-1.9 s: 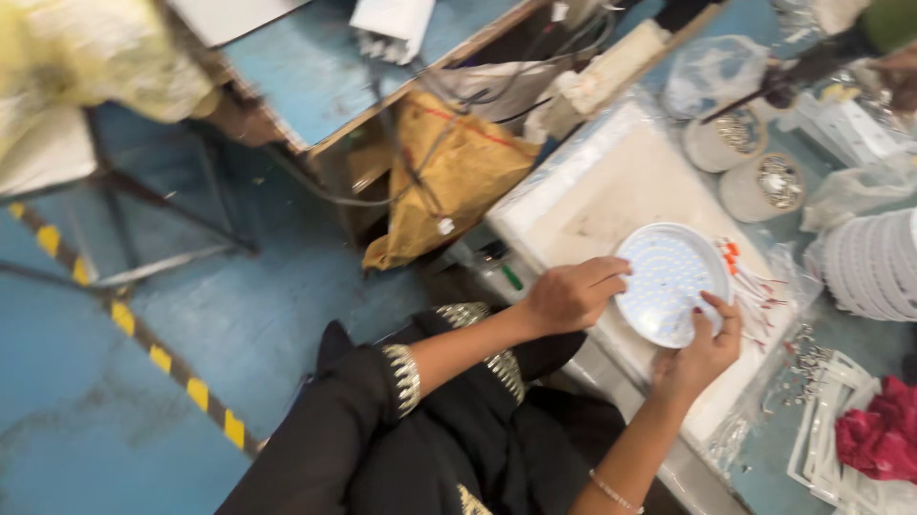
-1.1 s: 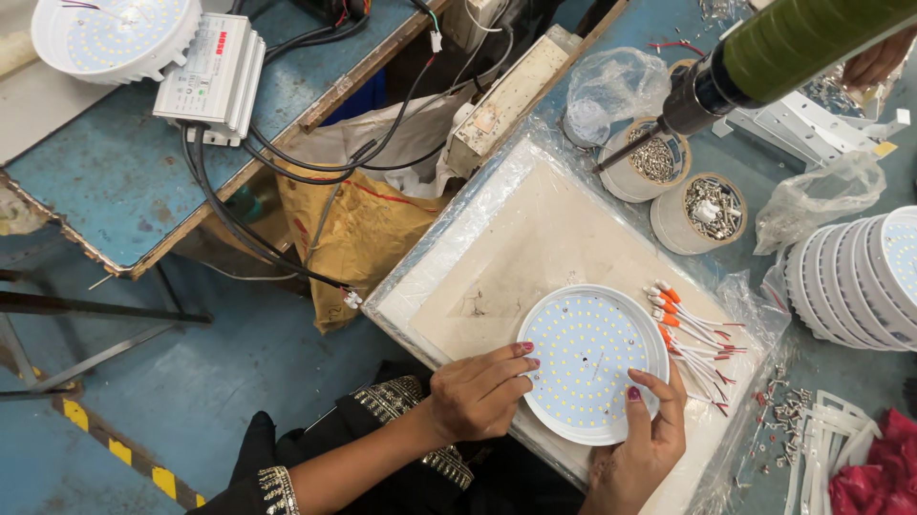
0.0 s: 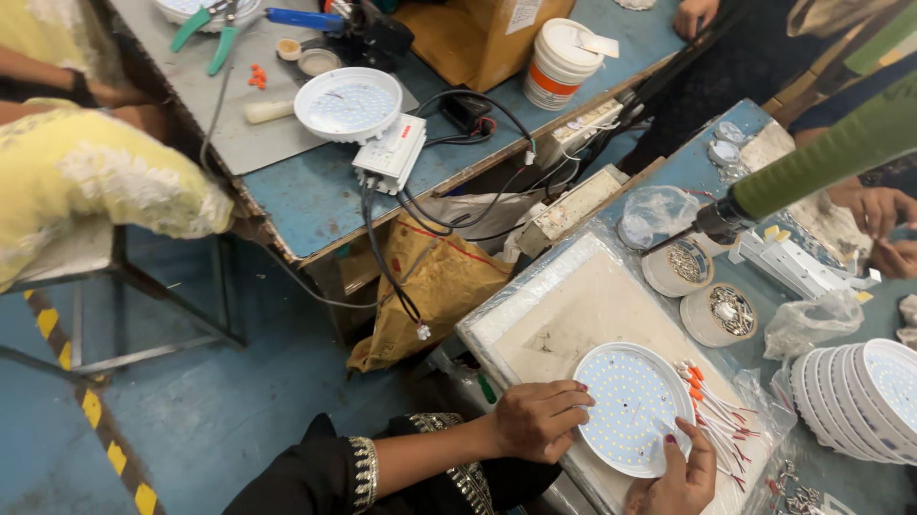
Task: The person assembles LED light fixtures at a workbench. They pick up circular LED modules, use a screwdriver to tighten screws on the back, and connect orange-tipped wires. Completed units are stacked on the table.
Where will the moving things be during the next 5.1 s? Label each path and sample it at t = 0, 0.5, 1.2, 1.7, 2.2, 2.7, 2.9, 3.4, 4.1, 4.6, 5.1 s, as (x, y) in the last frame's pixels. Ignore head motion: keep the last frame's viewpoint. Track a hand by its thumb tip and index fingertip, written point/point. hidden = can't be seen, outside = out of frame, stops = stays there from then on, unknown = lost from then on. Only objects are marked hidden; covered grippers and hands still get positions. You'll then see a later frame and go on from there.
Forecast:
round white LED module: (632, 409) (638, 400) (640, 403) (637, 397) (633, 406) (629, 409) (626, 408) (615, 410) (593, 373) (610, 380) (600, 384)
left hand: (570, 424)/(581, 416) (574, 420)/(584, 412) (575, 426)/(584, 418) (575, 423)/(584, 415) (566, 421)/(585, 404) (565, 434)/(580, 427) (570, 461)/(576, 433) (577, 455)/(598, 440) (565, 336)/(582, 326) (571, 350)/(589, 337) (556, 355)/(574, 344)
right hand: (667, 441)/(680, 424) (675, 428)/(683, 411) (679, 420)/(682, 401) (670, 402)/(675, 384) (666, 434)/(676, 418) (663, 439)/(674, 428) (660, 435)/(672, 422) (711, 493)/(710, 447) (703, 475)/(690, 443) (401, 406)/(392, 392) (177, 288)/(143, 282)

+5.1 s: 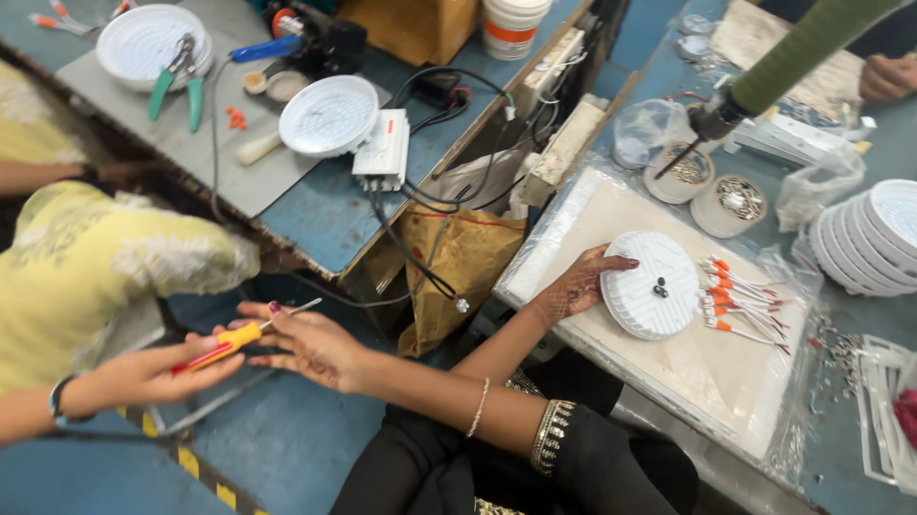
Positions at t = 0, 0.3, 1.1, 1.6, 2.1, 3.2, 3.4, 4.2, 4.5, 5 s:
yellow and red screwdriver: (244, 335) (349, 307) (719, 413) (733, 384) (743, 376) (760, 354) (764, 351) (769, 356) (830, 383) (798, 388)
left hand: (605, 271)/(618, 258) (614, 265)/(625, 254) (665, 275)/(670, 242) (672, 284)/(673, 268) (687, 286)/(673, 258) (683, 289)/(677, 271) stops
right hand: (272, 307)/(240, 313) (363, 268)/(355, 276) (702, 384)/(683, 352) (681, 368)/(678, 344) (680, 365)/(682, 337) (706, 389)/(690, 330) (693, 369)/(690, 333) (691, 373)/(685, 328) (701, 350)/(672, 343) (678, 377)/(680, 334)

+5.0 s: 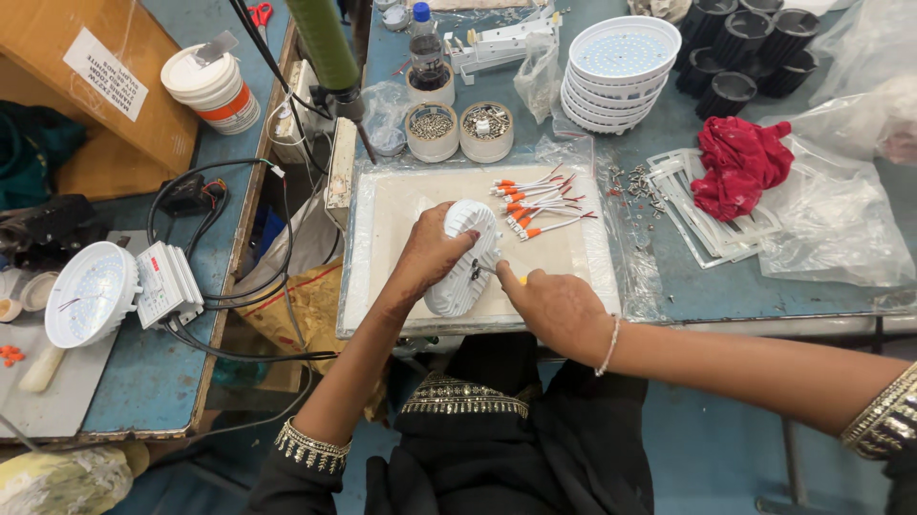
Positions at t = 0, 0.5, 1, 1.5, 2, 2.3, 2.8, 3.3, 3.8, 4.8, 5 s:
round white LED module: (460, 257) (449, 267) (431, 266) (441, 260) (443, 259) (443, 259) (445, 257) (442, 260) (445, 258) (454, 262) (462, 259)
yellow and red screwdriver: (521, 280) (516, 298) (573, 274) (612, 232) (628, 237) stops
white wire with orange connector: hidden hidden hidden hidden (563, 189) (592, 184) (566, 205) (608, 210) (563, 213) (547, 271) (550, 270)
left hand: (475, 233)/(470, 215) (452, 248)/(448, 225) (410, 254)/(408, 228) (411, 251)/(411, 227) (414, 251)/(412, 227) (415, 251)/(413, 226) (417, 249)/(415, 225) (415, 254)/(413, 229) (418, 251)/(417, 226) (442, 263)/(431, 233) (458, 259)/(449, 230)
right hand: (523, 300)/(504, 265) (502, 294)/(499, 298) (562, 279)/(562, 264) (590, 229)/(591, 226) (584, 211)/(588, 209) (610, 182)/(609, 188) (576, 209)/(564, 200) (608, 231)/(604, 218) (546, 213)/(540, 205) (478, 280)/(477, 271) (484, 282)/(488, 278)

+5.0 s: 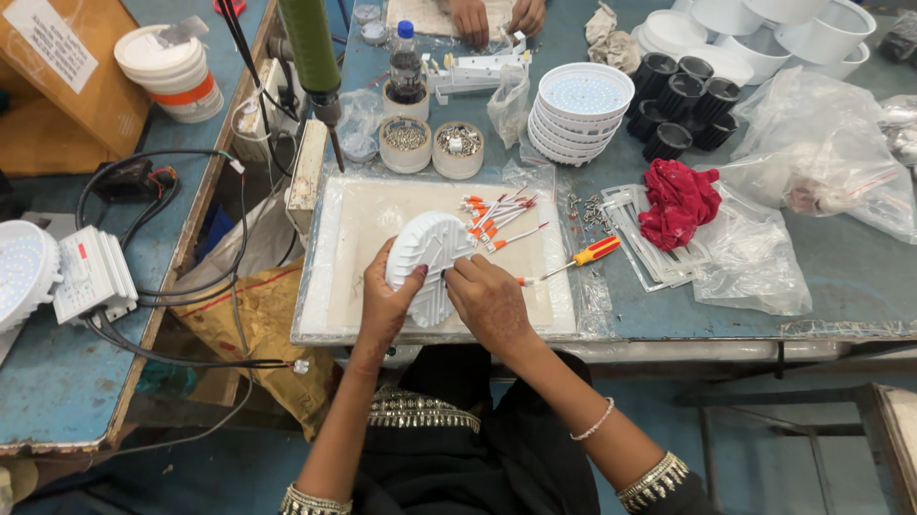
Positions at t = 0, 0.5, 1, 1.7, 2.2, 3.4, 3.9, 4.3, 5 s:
round white LED module: (428, 267) (471, 272) (477, 275) (493, 287) (497, 287) outside outside outside hidden
white wire with orange connector: (514, 282) hidden hidden hidden (545, 320) hidden hidden hidden hidden
left hand: (425, 267)/(417, 239) (472, 297)/(472, 260) (480, 302)/(482, 261) (497, 322)/(504, 274) (523, 324)/(531, 273) (49, 253)/(20, 214) (34, 241)/(18, 210) (65, 249)/(14, 186) (586, 126)/(579, 95)
right hand: (450, 290)/(455, 286) (484, 296)/(482, 282) (486, 308)/(485, 300) (500, 323)/(492, 317) (537, 299)/(535, 271) (505, 222)/(487, 232) (504, 229)/(485, 241) (505, 232)/(485, 244) (498, 266)/(488, 279)

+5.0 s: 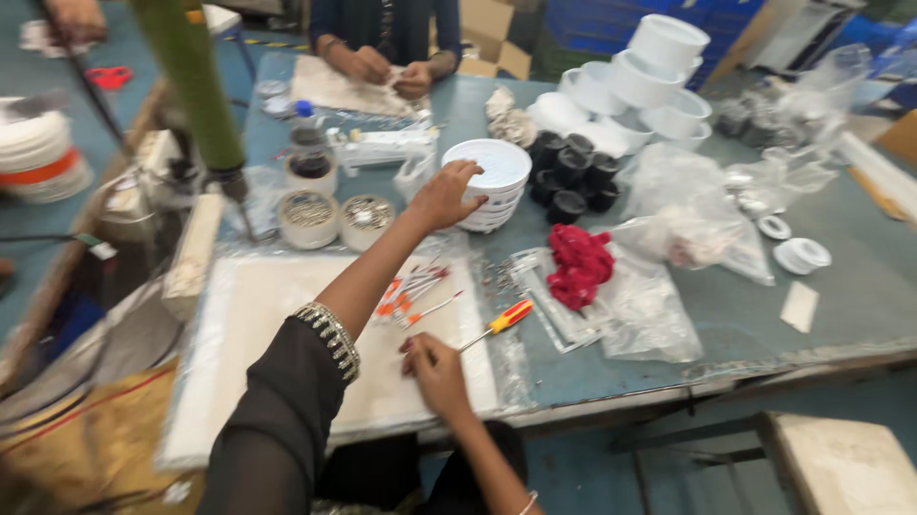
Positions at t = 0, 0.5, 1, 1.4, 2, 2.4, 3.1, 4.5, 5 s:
round white LED module: (486, 163) (487, 167) (409, 211) (322, 360) (318, 347) (320, 347) (343, 342) (353, 345) (344, 349)
yellow and red screwdriver: (500, 323) (500, 323) (500, 323) (498, 322) (398, 378) (385, 386) (395, 370) (399, 385) (474, 344)
left hand: (488, 195)/(479, 168) (514, 180)/(503, 178) (375, 174)/(390, 182) (249, 329)/(299, 327) (306, 331)/(306, 309) (313, 328)/(313, 309) (348, 324)/(349, 302) (367, 334)/(356, 324) (351, 331)/(340, 318)
right hand: (411, 341)/(402, 355) (414, 341)/(406, 358) (408, 342)/(399, 354) (497, 340)/(488, 320) (413, 384)/(417, 368) (391, 394)/(402, 376) (406, 382)/(420, 360) (419, 380)/(435, 379) (487, 342)/(495, 331)

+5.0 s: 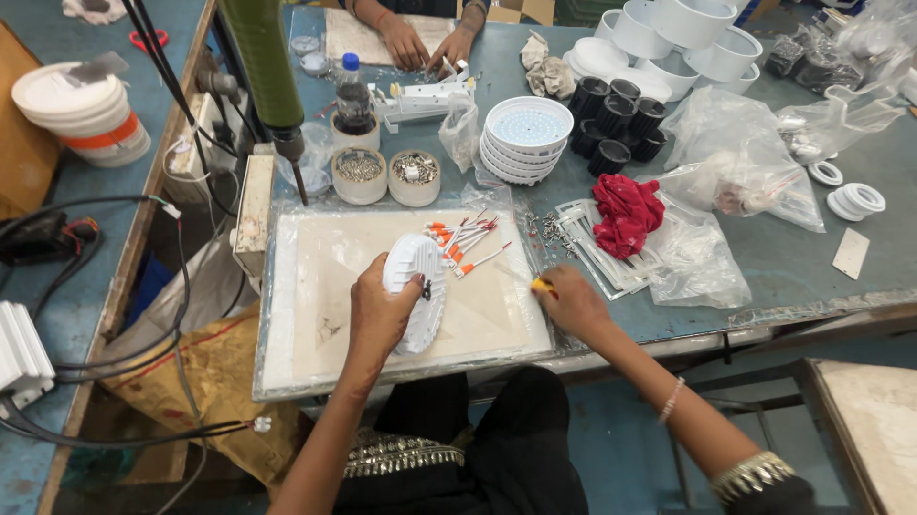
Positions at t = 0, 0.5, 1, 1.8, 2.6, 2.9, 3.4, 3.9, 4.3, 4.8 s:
round white LED module: (414, 293) (420, 293) (413, 292) (396, 291) (399, 295) (398, 296) (412, 293) (470, 300) (469, 322) (468, 321)
yellow and red screwdriver: (539, 286) (552, 270) stops
white wire with orange connector: (483, 260) (479, 261) (520, 257) (464, 273) (459, 297) (458, 296) (458, 292) (503, 329) (513, 364) (502, 360)
left hand: (419, 277)/(406, 266) (429, 281)/(414, 271) (416, 276)/(401, 260) (396, 273)/(384, 257) (399, 276)/(387, 262) (400, 274)/(388, 261) (416, 278)/(402, 266) (484, 323)/(474, 288) (508, 362)/(512, 315) (500, 361)/(504, 324)
right hand: (538, 290)/(543, 280) (504, 255)/(498, 248) (543, 263)/(539, 256) (438, 286)/(435, 281) (422, 300)/(424, 293) (436, 300)/(436, 292) (441, 300)/(437, 296) (517, 323)/(483, 320) (534, 329)/(497, 327) (541, 323)/(508, 317)

